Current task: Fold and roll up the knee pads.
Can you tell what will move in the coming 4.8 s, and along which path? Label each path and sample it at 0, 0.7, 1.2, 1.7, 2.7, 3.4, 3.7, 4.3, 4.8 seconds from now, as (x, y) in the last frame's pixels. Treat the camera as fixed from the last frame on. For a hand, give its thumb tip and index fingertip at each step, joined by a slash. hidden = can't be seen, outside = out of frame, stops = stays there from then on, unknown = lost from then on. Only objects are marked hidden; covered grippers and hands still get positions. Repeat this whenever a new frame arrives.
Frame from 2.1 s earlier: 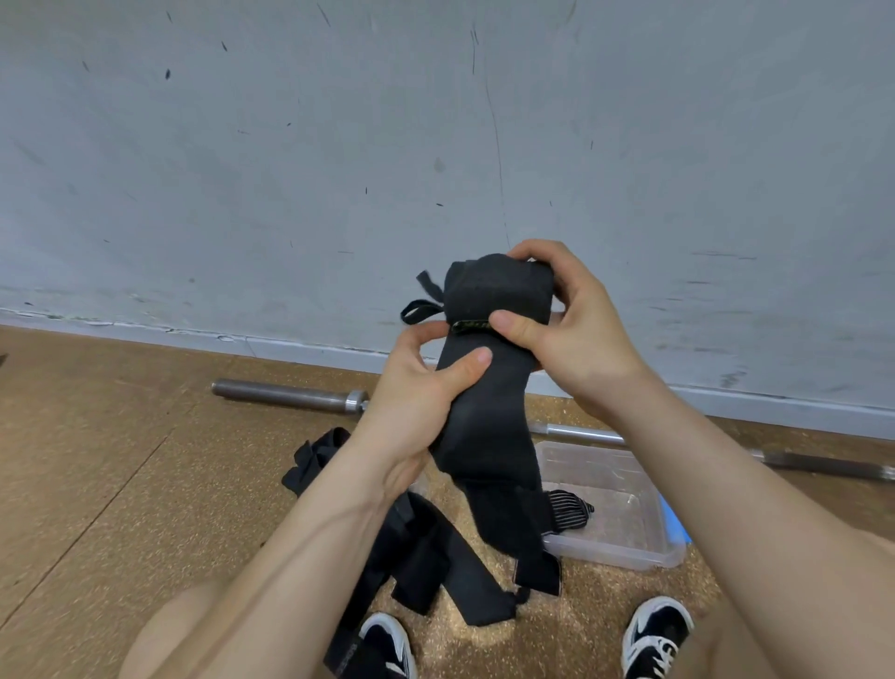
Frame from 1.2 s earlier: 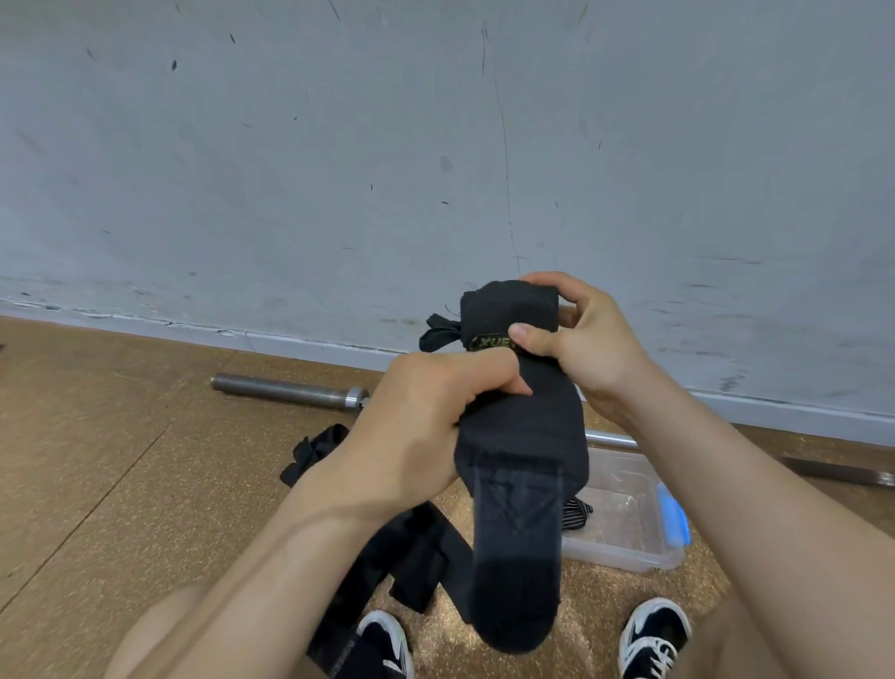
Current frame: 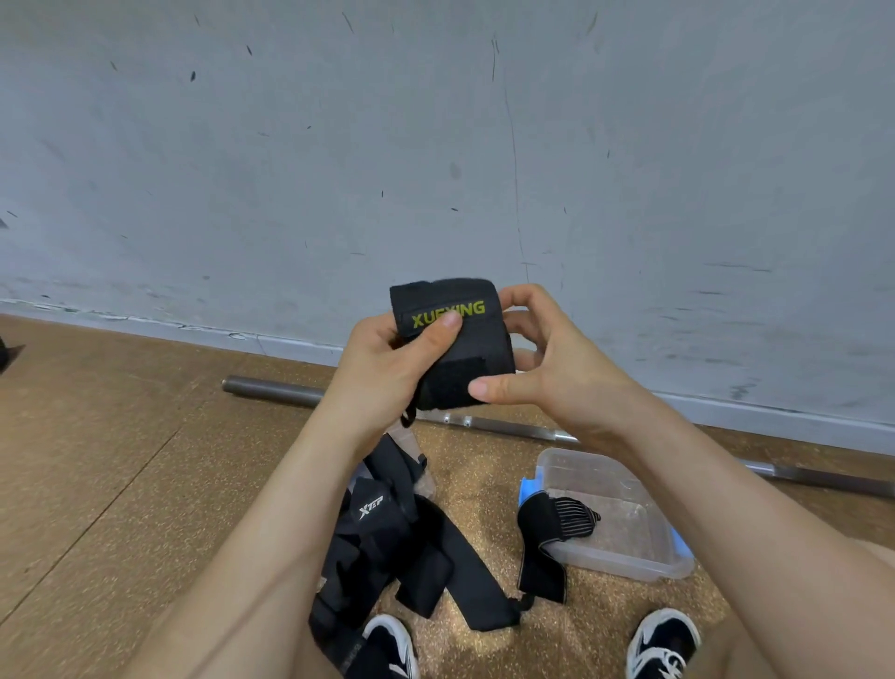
black knee pad wraps with yellow lettering: (453, 340) (485, 362) (513, 351) (476, 363) (471, 363) (469, 378) (466, 379) (457, 368) (460, 374)
left hand: (455, 316)/(468, 314) (481, 390)/(500, 372) (473, 426)/(510, 416) (451, 347)/(470, 326) (455, 369)/(470, 356) (447, 353)/(460, 349) (452, 339)/(460, 323) (428, 311)/(441, 306) (439, 332)/(447, 325)
right hand: (470, 392)/(479, 313) (486, 356)/(489, 306) (511, 334)/(512, 290) (482, 384)/(455, 327) (474, 385)/(462, 337) (478, 396)/(444, 336) (486, 397)/(442, 333) (473, 388)/(442, 341) (467, 377)/(476, 331)

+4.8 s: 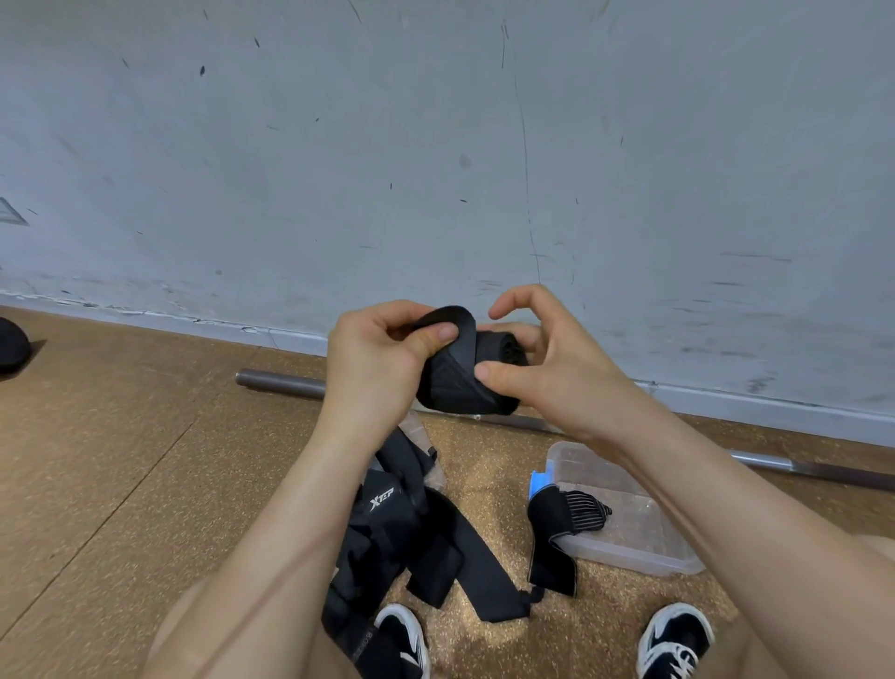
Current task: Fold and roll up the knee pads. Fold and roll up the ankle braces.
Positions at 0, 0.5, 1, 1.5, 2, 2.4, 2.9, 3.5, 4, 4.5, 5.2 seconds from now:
black knee pad wraps with yellow lettering: (468, 367) (475, 354) (481, 352) (490, 381) (523, 517) (494, 502) (511, 435) (519, 443) stops
black ankle brace with gray trim and stripes: (555, 528) (555, 528) (555, 528) (555, 528) (555, 528) (549, 509) (542, 512) (538, 453) (519, 512) (441, 539) (337, 515)
left hand: (448, 324)/(455, 317) (467, 334)/(471, 320) (477, 305)/(467, 316) (511, 352)/(492, 347) (535, 503)/(499, 502) (504, 498)/(477, 493) (510, 446)/(495, 419) (530, 484)/(524, 481) (508, 498)/(512, 489) (362, 496)/(347, 519) (203, 492)/(223, 469)
right hand: (475, 369)/(485, 323) (490, 379)/(493, 309) (496, 306)/(488, 341) (503, 326)/(485, 354) (589, 475)/(578, 482) (546, 513)/(555, 476) (533, 497)/(534, 480) (552, 414)/(561, 426) (557, 408)/(542, 424) (539, 517)/(567, 500) (419, 495)/(422, 498)

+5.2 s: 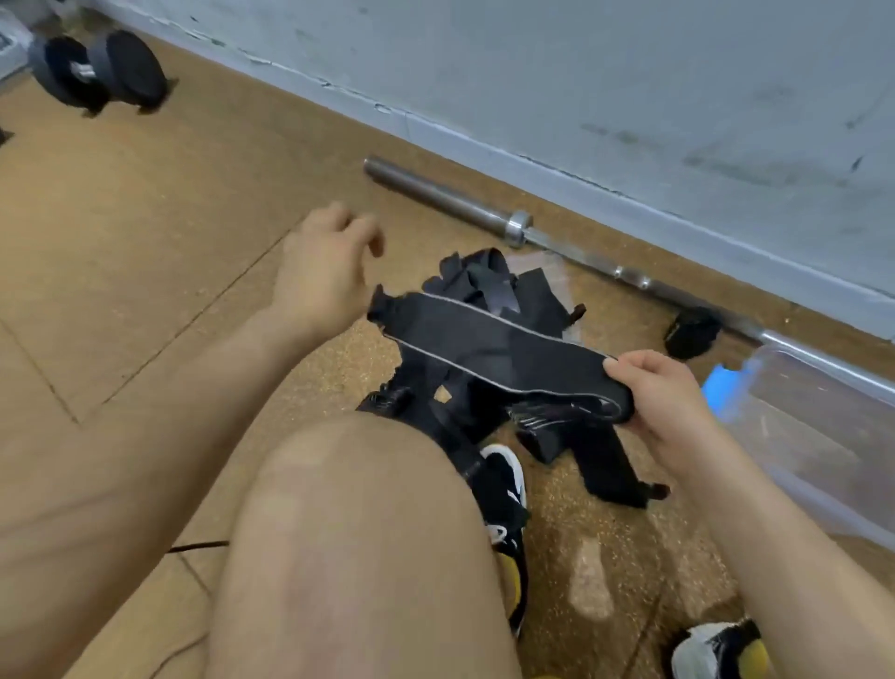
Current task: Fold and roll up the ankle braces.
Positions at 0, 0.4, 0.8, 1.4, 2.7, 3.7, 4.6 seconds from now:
black ankle brace with gray trim and stripes: (503, 353) (488, 377) (496, 368) (483, 367) outside outside outside
black ankle brace with gray trim and stripes: (385, 403) (385, 403) (385, 403) (393, 362) outside outside outside
pile of black straps and pads with white logo: (468, 385) (478, 343) (455, 315) (644, 370) stops
left hand: (351, 276)/(376, 256) (427, 436)/(431, 413) (397, 317)/(402, 312) (389, 322)/(393, 317) outside outside outside
right hand: (600, 361)/(605, 366) (530, 406)/(510, 403) (471, 381)/(475, 366) (498, 335)/(474, 344) outside outside outside

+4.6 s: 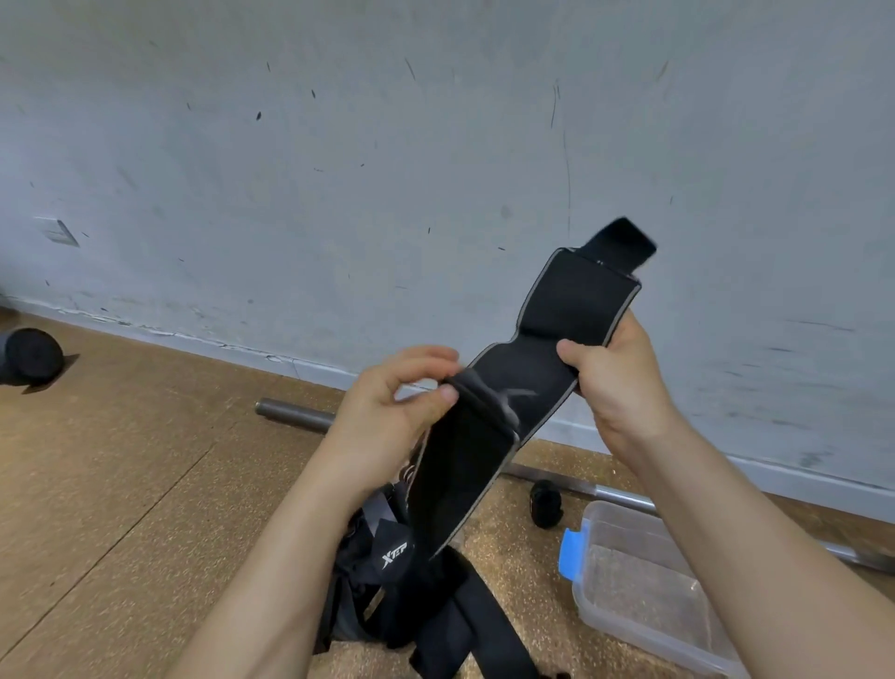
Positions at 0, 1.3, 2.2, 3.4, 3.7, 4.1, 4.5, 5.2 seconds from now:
black ankle brace with gray trim and stripes: (538, 364) (496, 500) (496, 501) (501, 444) (516, 449) (505, 391) (476, 406) (508, 426)
black ankle brace with gray trim and stripes: (454, 462) (407, 413) (412, 476) (427, 503) (442, 526) (436, 555) (448, 540) (427, 518)
left hand: (448, 385)/(467, 374) (389, 335)/(384, 352) (375, 334)/(364, 325) (479, 371)/(483, 383) (462, 420)/(440, 341) (491, 415)/(477, 424) (454, 373)/(445, 398) (435, 388)/(435, 380)
right hand: (557, 350)/(556, 295) (456, 437)/(440, 442) (452, 444)/(440, 456) (485, 369)/(470, 373) (525, 354)/(512, 362) (538, 323)/(518, 328) (469, 407)/(451, 384) (551, 371)/(523, 306)

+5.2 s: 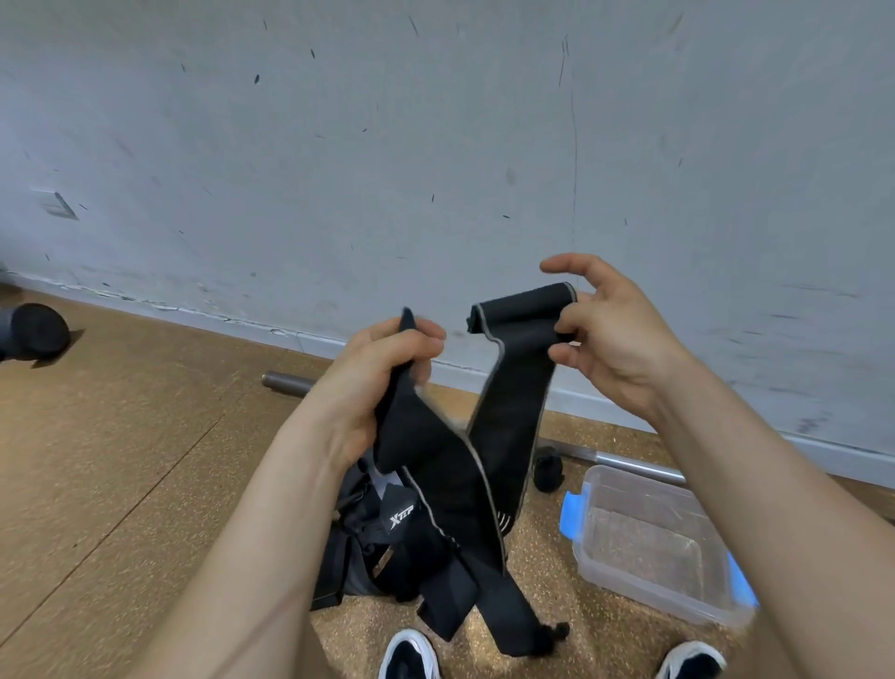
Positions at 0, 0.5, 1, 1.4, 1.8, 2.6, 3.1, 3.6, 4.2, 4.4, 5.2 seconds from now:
black ankle brace with gray trim and stripes: (515, 385) (577, 437) (508, 394) (557, 461) (515, 375) (535, 387) (525, 317) (526, 349) (526, 327) (497, 327) (532, 297)
black ankle brace with gray trim and stripes: (441, 462) (441, 473) (418, 416) (420, 458) (434, 483) (423, 485) (500, 443) (488, 483) (483, 477) (484, 451) (530, 446)
left hand: (445, 346)/(444, 338) (443, 297)/(448, 280) (432, 297)/(436, 295) (413, 287)/(386, 275) (410, 300)/(432, 282) (455, 358)/(465, 342) (478, 327)/(489, 316) (480, 400)/(499, 403) (480, 369)/(498, 368) (467, 347)/(485, 342) (522, 369)/(526, 347)
right hand: (557, 330)/(531, 267) (529, 345)/(500, 347) (532, 400)/(489, 394) (514, 399)/(491, 392) (512, 386)/(491, 356) (567, 301)/(551, 304) (520, 323)/(495, 329) (549, 300)/(511, 309) (567, 285)/(515, 306) (512, 336)/(480, 331) (537, 314)/(533, 278)

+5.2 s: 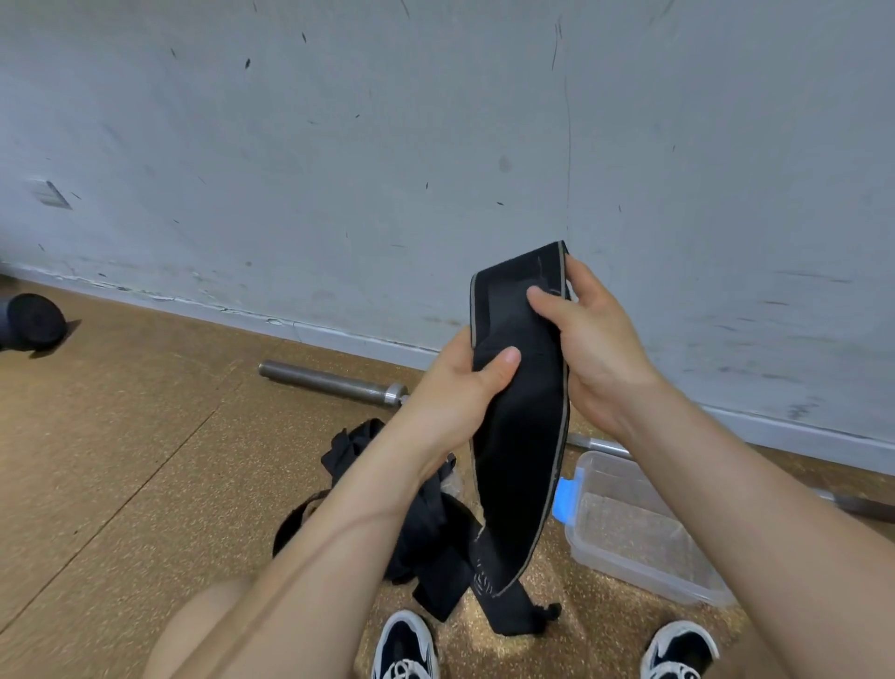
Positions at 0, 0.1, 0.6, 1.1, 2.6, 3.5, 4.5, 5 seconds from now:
black ankle brace with gray trim and stripes: (520, 280) (516, 284) (517, 300) (442, 284) (495, 367) (503, 390) (492, 385) (491, 385)
black ankle brace with gray trim and stripes: (517, 427) (516, 425) (518, 447) (501, 438) (495, 395) (503, 412) stops
left hand: (510, 352)/(515, 331) (508, 353)/(510, 324) (512, 314)/(530, 328) (434, 294)/(451, 292) (473, 312)/(466, 312) (479, 342)/(479, 324) (490, 360)/(474, 321) (491, 358)/(462, 317)
right hand: (525, 297)/(521, 261) (513, 303)/(512, 278) (527, 283)/(518, 295) (481, 327)/(469, 345) (503, 299)/(480, 308) (492, 330)/(487, 330) (492, 345)/(493, 307) (522, 367)/(488, 339)

